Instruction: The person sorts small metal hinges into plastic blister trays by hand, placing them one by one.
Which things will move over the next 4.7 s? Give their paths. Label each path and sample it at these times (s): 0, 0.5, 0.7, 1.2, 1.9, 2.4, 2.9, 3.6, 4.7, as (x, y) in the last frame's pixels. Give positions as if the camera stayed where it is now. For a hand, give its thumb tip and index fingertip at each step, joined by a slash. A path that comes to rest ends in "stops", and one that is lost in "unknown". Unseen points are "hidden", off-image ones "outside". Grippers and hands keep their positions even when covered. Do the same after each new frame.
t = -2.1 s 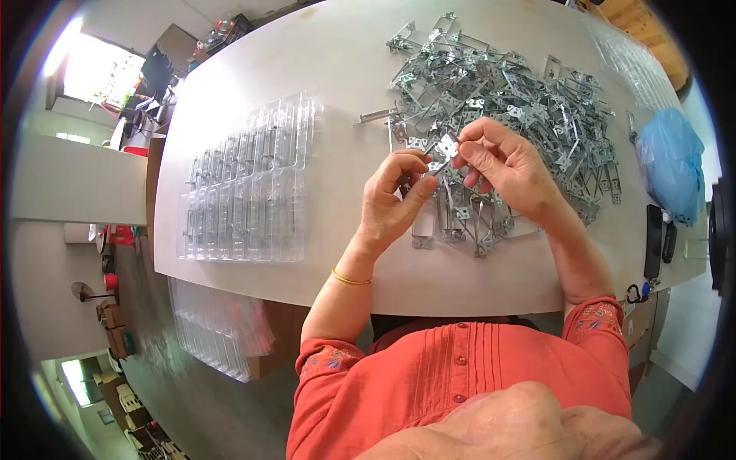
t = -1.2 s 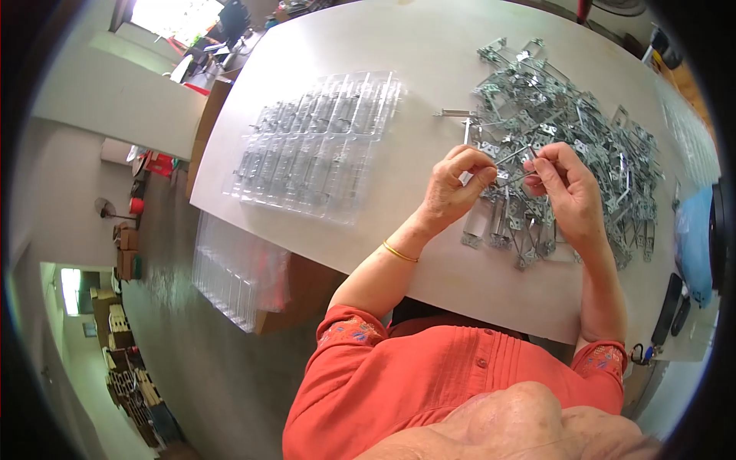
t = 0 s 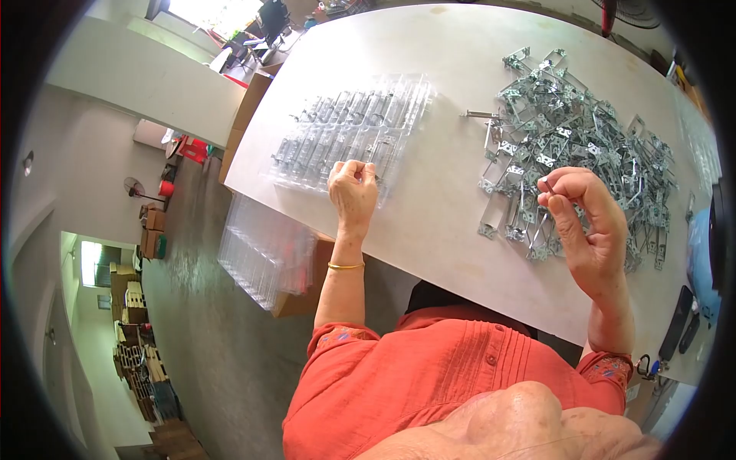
small metal hinge frame: (368, 175) (370, 176) (374, 173) (386, 164) stops
small metal hinge frame: (495, 170) (495, 170) (495, 170) (495, 170) (502, 173) (514, 165) (509, 177) (518, 180) (501, 170)
thin dark metal pin: (549, 187) (581, 172) (608, 170) (625, 179) (628, 185) (610, 170) (538, 161) (532, 167) (529, 160)
left hand: (369, 166)/(366, 173) (372, 167)/(368, 167) (412, 168)/(409, 164) (491, 152)/(483, 147) (504, 171)/(490, 166) (513, 150)/(512, 158) (507, 157)/(511, 158) (518, 182)/(525, 163) (495, 157)/(516, 152)
right hand: (551, 199)/(555, 196) (587, 186)/(585, 187) (610, 186)/(608, 182) (631, 198)/(626, 190) (633, 205)/(632, 201) (612, 190)/(616, 188) (553, 172)/(555, 172) (542, 174)/(545, 168) (542, 172)/(541, 169)

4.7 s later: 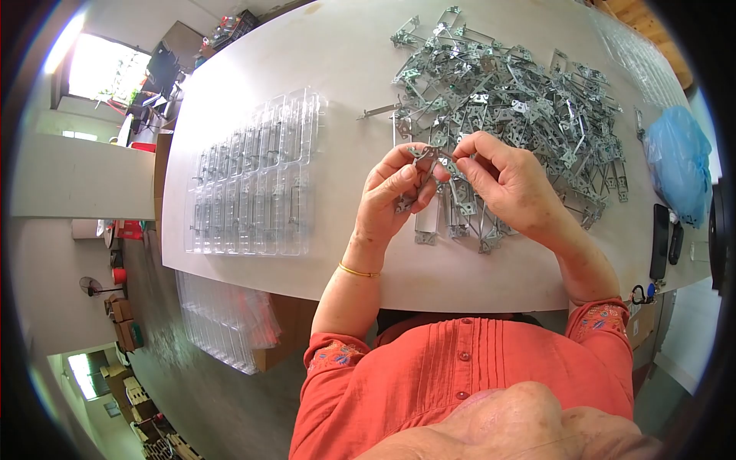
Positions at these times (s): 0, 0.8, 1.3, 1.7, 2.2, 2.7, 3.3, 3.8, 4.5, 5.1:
small metal hinge frame: (416, 178) (434, 176) (448, 182) (433, 172) (429, 172) (429, 161) (424, 148) (436, 173) (433, 168) (444, 176)
thin dark metal pin: (446, 155) (452, 160) (457, 149) (461, 141) (446, 163) (450, 163) (455, 132) (461, 137) (457, 145) (456, 159)
left hand: (404, 166)/(429, 148) (429, 182)/(436, 157) (443, 192)/(443, 169) (427, 176)/(434, 157) (425, 174)/(429, 154) (429, 175)/(431, 140) (411, 174)/(414, 132) (419, 165)/(433, 171) (426, 168)/(438, 166) (447, 186)/(450, 180)
right hand: (467, 164)/(464, 160) (468, 164)/(465, 158) (461, 158)/(461, 171) (473, 145)/(474, 147) (461, 169)/(461, 172) (461, 166)/(462, 176) (464, 140)/(462, 145) (474, 145)/(477, 145) (473, 154)/(477, 153) (466, 160)/(463, 159)

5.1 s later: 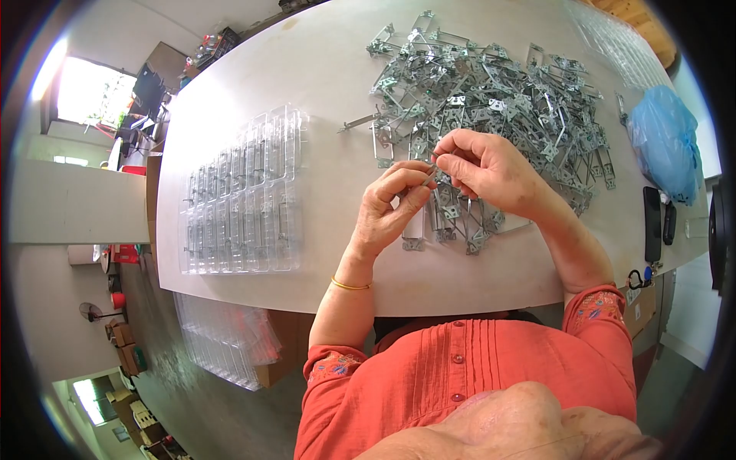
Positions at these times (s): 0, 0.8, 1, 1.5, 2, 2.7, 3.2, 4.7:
small metal hinge frame: (423, 182) (405, 169) (405, 169) (407, 169) (406, 170) (418, 173) (432, 198) (422, 180)
thin dark metal pin: (434, 164) (427, 147) (430, 150) (432, 149) (434, 149) (434, 155) hidden (456, 114)
left hand: (427, 191)/(430, 185) (395, 177)/(409, 170) (401, 179)/(413, 172) (400, 179)/(413, 172) (401, 181)/(413, 174) (412, 187)/(419, 183) (435, 206)/(439, 202) (401, 173)/(411, 157)
right hand: (443, 164)/(441, 164) (443, 158)/(445, 162) (443, 155)/(446, 160) (444, 156)/(449, 158) (447, 156)/(451, 159) (442, 147)/(439, 158) (445, 133)/(445, 143) (464, 126)/(455, 131)

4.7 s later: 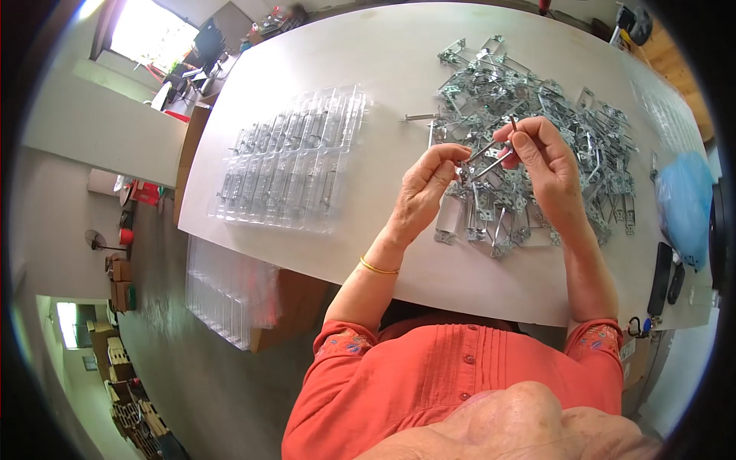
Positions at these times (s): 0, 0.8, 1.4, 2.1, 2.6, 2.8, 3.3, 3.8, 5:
small metal hinge frame: (484, 161) (335, 120) (341, 124) stops
small metal hinge frame: hidden hidden hidden hidden hidden hidden (516, 214) (518, 171) (463, 164)
thin dark metal pin: (514, 124) (459, 200) (526, 183) (628, 159) (642, 159) (638, 158) (635, 156) (582, 120) (496, 145)
left hand: (456, 164)/(467, 152) (331, 128)/(334, 126) (343, 133)/(343, 121) (496, 198)/(506, 174) (508, 203)/(530, 184) (513, 202)/(535, 188) (519, 201)/(526, 205) (517, 155)/(525, 155) (461, 143)/(482, 149)
right hand: (518, 135)/(510, 138) (473, 209)/(472, 205) (529, 173)/(527, 169) (632, 183)/(620, 166) (647, 181)/(636, 165) (643, 184)/(633, 164) (641, 182)/(631, 158) (590, 134)/(587, 133) (505, 149)/(506, 150)

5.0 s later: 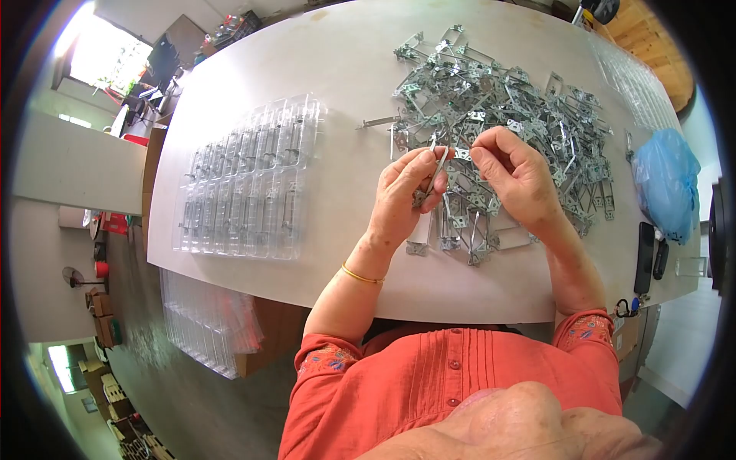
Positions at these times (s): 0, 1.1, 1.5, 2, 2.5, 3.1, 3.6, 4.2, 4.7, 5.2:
small metal hinge frame: (430, 175) (443, 181) (429, 179) (442, 166) (470, 180) (433, 179) (441, 170) (444, 161) (434, 171) (436, 175)
left hand: (427, 153)/(450, 155) (465, 192)/(460, 172) (427, 157)/(450, 155) (433, 166)/(447, 157) (461, 189)/(464, 178) (431, 161)/(452, 159) (439, 163)/(449, 160) (435, 192)/(442, 129) (430, 170)/(449, 155) (443, 175)/(451, 166)
right hand: (477, 154)/(477, 155) (477, 152)/(473, 149) (477, 152)/(474, 153) (476, 157)/(471, 158) (476, 152)/(472, 166) (470, 163)/(471, 170) (478, 164)/(482, 173) (481, 143)/(478, 153) (470, 160)/(469, 163) (471, 170)/(473, 165)

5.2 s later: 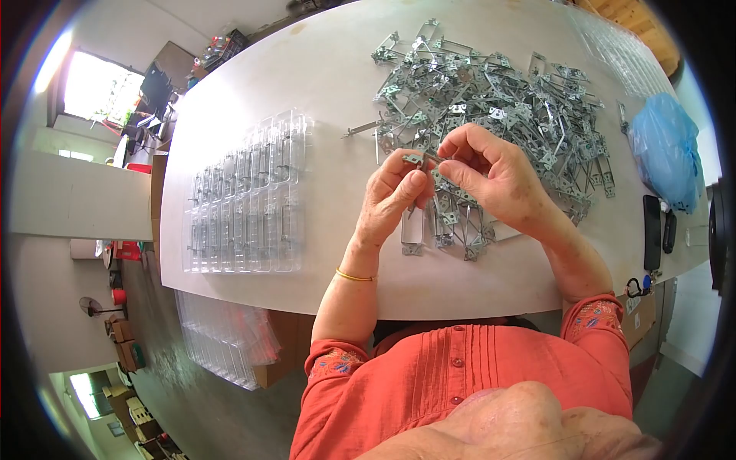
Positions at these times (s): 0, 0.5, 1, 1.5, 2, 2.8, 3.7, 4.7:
small metal hinge frame: (414, 176) (429, 172) (407, 180) (415, 165) (442, 178) (430, 167) (427, 165) (248, 283)
left hand: (420, 175)/(430, 164) (442, 186)/(439, 171) (398, 157)/(417, 169) (411, 164)/(426, 166) (440, 189)/(441, 184) (430, 175)/(429, 165) (441, 179)/(423, 142) (248, 274)/(242, 275)
right hand: (447, 166)/(449, 161) (447, 163)/(445, 162) (447, 155)/(445, 158) (448, 156)/(446, 163) (444, 153)/(447, 170) (445, 167)/(443, 175) (444, 152)/(445, 149) (501, 162)/(493, 156)

